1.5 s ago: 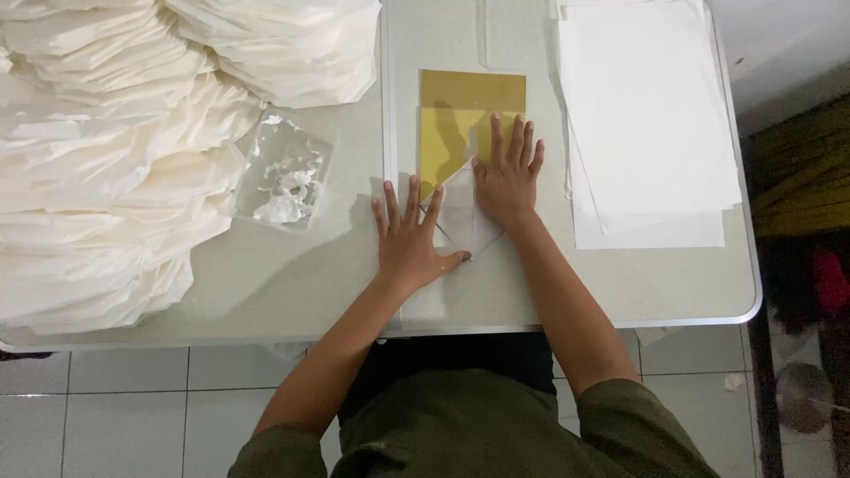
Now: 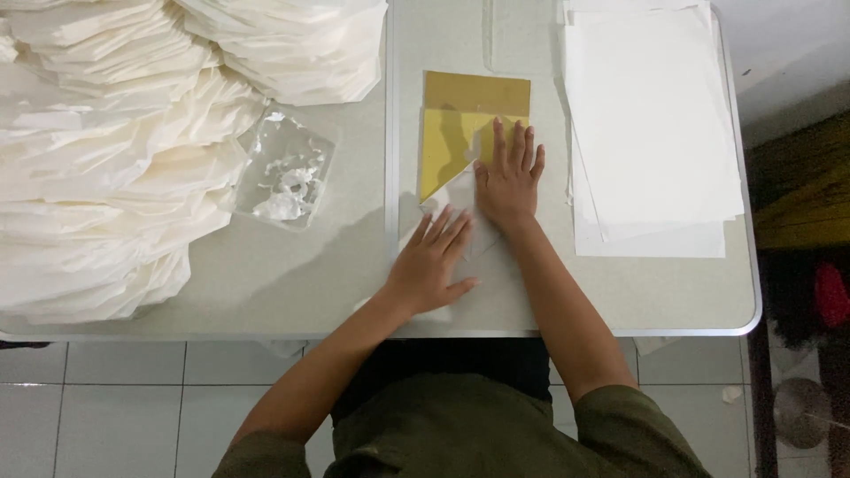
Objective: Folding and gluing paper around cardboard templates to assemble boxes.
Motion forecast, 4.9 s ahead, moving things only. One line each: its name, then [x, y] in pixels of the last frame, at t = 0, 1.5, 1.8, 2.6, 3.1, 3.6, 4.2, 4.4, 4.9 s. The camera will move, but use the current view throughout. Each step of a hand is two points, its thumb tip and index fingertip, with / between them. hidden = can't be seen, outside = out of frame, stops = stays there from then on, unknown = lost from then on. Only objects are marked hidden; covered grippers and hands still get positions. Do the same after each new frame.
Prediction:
folded white paper bag: [471, 228] [468, 214] [467, 215] [474, 199] [471, 206] [478, 202] [454, 218] [449, 215] [447, 212]
left hand: [479, 281]/[473, 224] [449, 188]/[439, 189] [447, 184]/[442, 185] [445, 185]/[433, 171] [443, 181]/[437, 170] [442, 179]/[436, 171] [443, 176]/[416, 154] [440, 170]/[416, 146] [424, 178]/[399, 133]
right hand: [477, 162]/[496, 123] [486, 175]/[489, 136] [482, 173]/[488, 134] [323, 222]/[299, 182] [271, 253]/[272, 208] [355, 209]/[351, 166] [467, 200]/[460, 160] [463, 199]/[462, 155] [465, 199]/[465, 154]

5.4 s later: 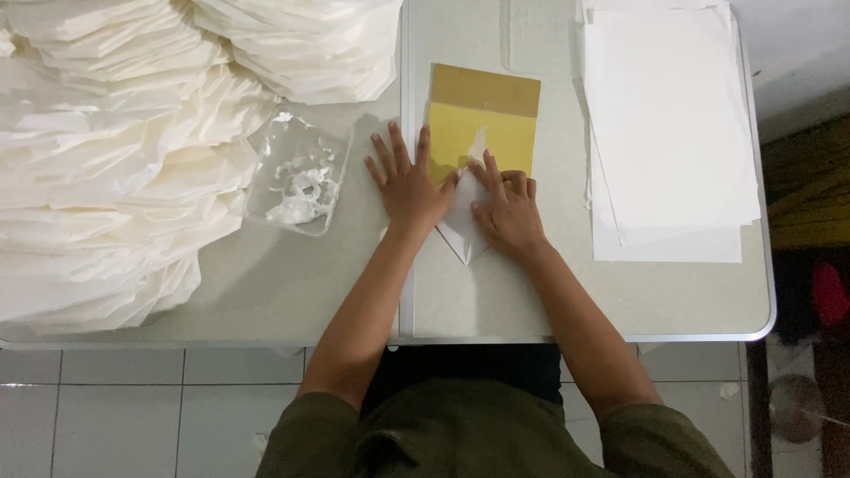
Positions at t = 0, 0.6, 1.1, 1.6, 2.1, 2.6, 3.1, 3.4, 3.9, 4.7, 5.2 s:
left hand: [456, 171]/[424, 127] [457, 162]/[436, 121] [455, 183]/[448, 181] [451, 187]/[448, 184] [460, 181]/[451, 178] [463, 181]/[451, 169] [459, 183]/[452, 175] [453, 187]/[450, 185] [456, 199]/[454, 188] [458, 204]/[452, 191] [459, 207]/[455, 202]
right hand: [478, 202]/[478, 158] [486, 202]/[510, 146] [491, 196]/[514, 144] [493, 191]/[506, 146] [493, 188]/[498, 155] [490, 188]/[476, 166] [493, 193]/[512, 143] [497, 194]/[514, 145] [488, 201]/[496, 156] [492, 203]/[492, 170] [489, 207]/[485, 172]

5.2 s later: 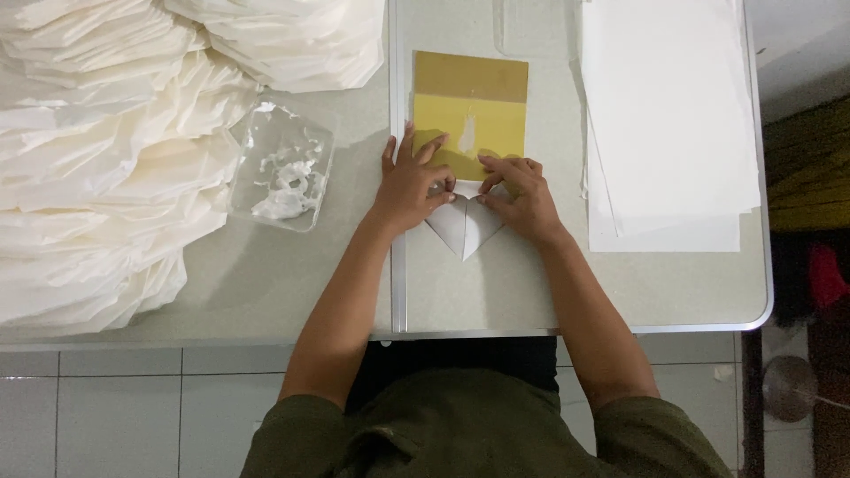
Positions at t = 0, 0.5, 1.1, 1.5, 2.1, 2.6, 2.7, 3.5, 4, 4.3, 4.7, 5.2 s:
left hand: [452, 197]/[447, 192] [458, 195]/[451, 193] [472, 205]/[450, 182] [472, 206]/[450, 179] [456, 192]/[452, 165] [456, 190]/[452, 169] [457, 190]/[454, 172] [458, 191]/[456, 181] [456, 191]/[447, 184] [452, 186]/[448, 185] [470, 198]/[466, 173] [440, 213]/[456, 190]
right hand: [482, 197]/[478, 161] [480, 193]/[479, 156] [468, 204]/[472, 154] [470, 206]/[477, 152] [463, 220]/[467, 201] [463, 221]/[466, 205] [468, 217]/[472, 192] [477, 214]/[472, 195] [493, 203]/[493, 159] [491, 241]/[477, 202] [494, 209]/[489, 184] [486, 210]/[477, 188]

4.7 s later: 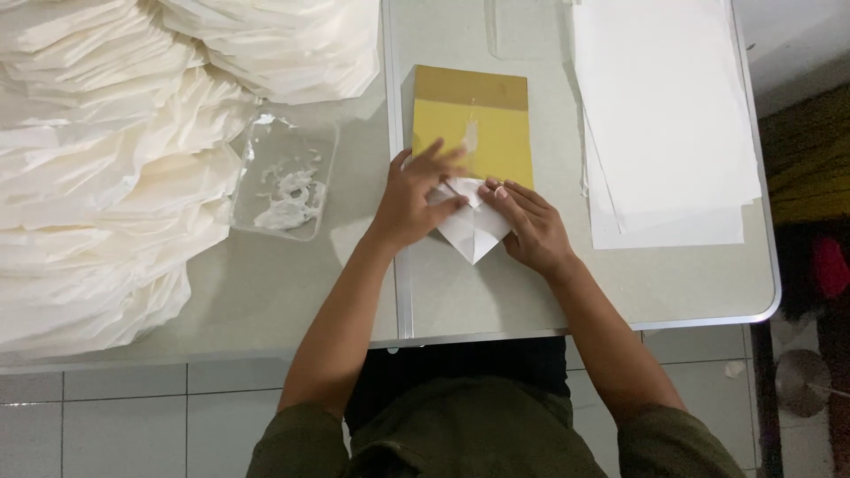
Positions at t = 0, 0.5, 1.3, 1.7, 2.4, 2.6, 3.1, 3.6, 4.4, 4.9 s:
folded white paper bag: [473, 219] [464, 221] [473, 217] [474, 227] [474, 207] [467, 205] stops
left hand: [472, 201]/[467, 177] [442, 218]/[457, 195] [456, 228]/[467, 205] [458, 231]/[466, 228] [452, 223]/[464, 218] [454, 226]/[458, 220] [456, 225]/[445, 220] [457, 213]/[450, 213] [452, 207]/[446, 209] [456, 200]/[446, 206]
right hand: [496, 211]/[491, 187] [488, 213]/[478, 191] [488, 220]/[487, 216] [496, 255]/[497, 255] [488, 228]/[493, 213] [479, 227]/[482, 202] [476, 224]/[478, 199] [479, 213]/[482, 189] [474, 204]/[471, 184] [471, 201]/[470, 175]

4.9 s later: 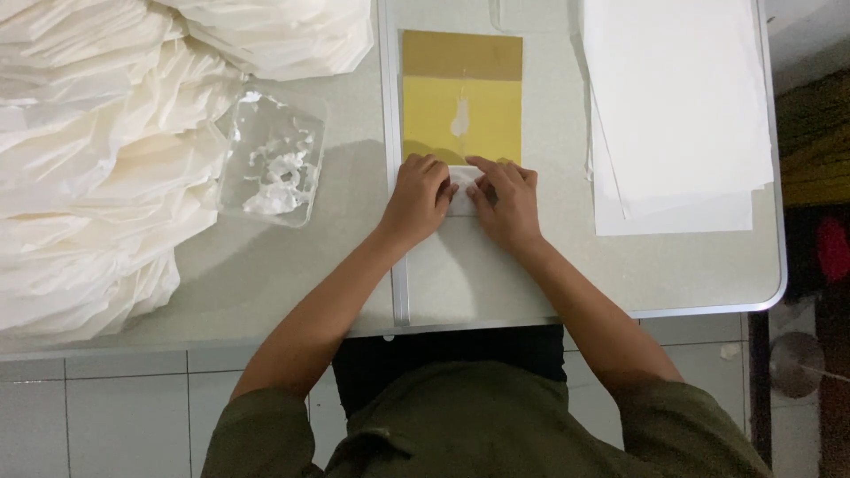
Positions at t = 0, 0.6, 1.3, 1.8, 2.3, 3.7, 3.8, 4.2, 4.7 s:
folded white paper bag: [462, 190] [464, 192] [462, 193] [464, 193] [454, 188] [463, 201] [465, 202] [463, 203] [448, 204]
left hand: [455, 186]/[445, 192] [457, 186]/[451, 162] [446, 200]/[444, 172] [446, 202]/[446, 169] [435, 183]/[436, 176] [428, 209]/[434, 198] [423, 210]/[430, 202] [436, 209]/[432, 205] [440, 212]/[430, 176]
right hand: [470, 187]/[470, 160] [467, 192]/[474, 119] [474, 194]/[473, 124] [489, 216]/[475, 141] [430, 212]/[456, 124] [492, 216]/[485, 149] [495, 216]/[481, 153] [483, 183]/[478, 131] [475, 160]/[465, 118]

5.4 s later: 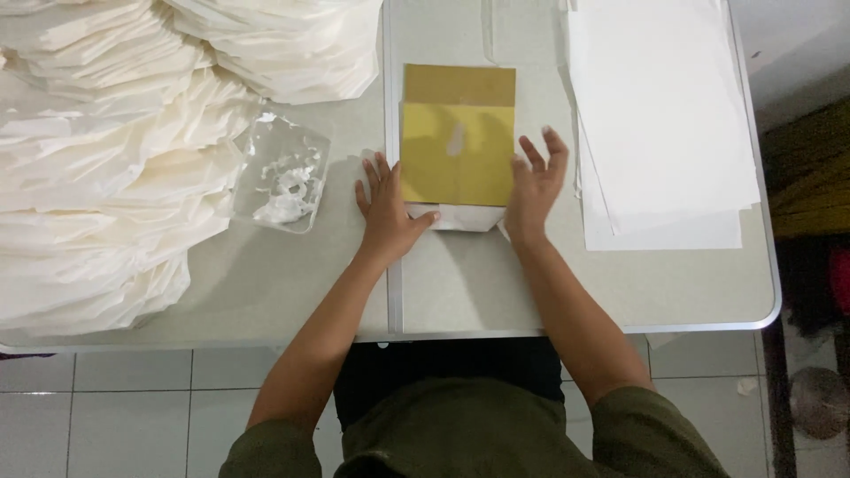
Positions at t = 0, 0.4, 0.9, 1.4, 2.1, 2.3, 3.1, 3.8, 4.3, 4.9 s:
yellow cardboard template: [458, 135] [480, 110] [488, 169] [502, 153] [513, 149] [514, 149] [566, 147] [526, 120] [502, 147] [471, 161]
folded white paper bag: [461, 218] [445, 215] [415, 225] [412, 173] [418, 180] [420, 180] [430, 171] [459, 205] [497, 235] [503, 235]
left hand: [436, 215]/[397, 162] [431, 203]/[398, 150] [414, 205]/[388, 150] [409, 178]/[408, 190] [414, 182]/[416, 194] [414, 184]/[416, 195] [395, 182]/[380, 212] [395, 176]/[377, 183] [462, 192]/[450, 161] [444, 189]/[420, 154]
right hand: [513, 159]/[548, 131] [538, 158]/[579, 134] [565, 125]/[604, 98] [593, 124]/[630, 108] [607, 118]/[652, 102] [608, 114]/[652, 98] [655, 120]/[694, 105] [580, 121]/[573, 98] [548, 150]/[546, 108] [493, 131]/[481, 119]

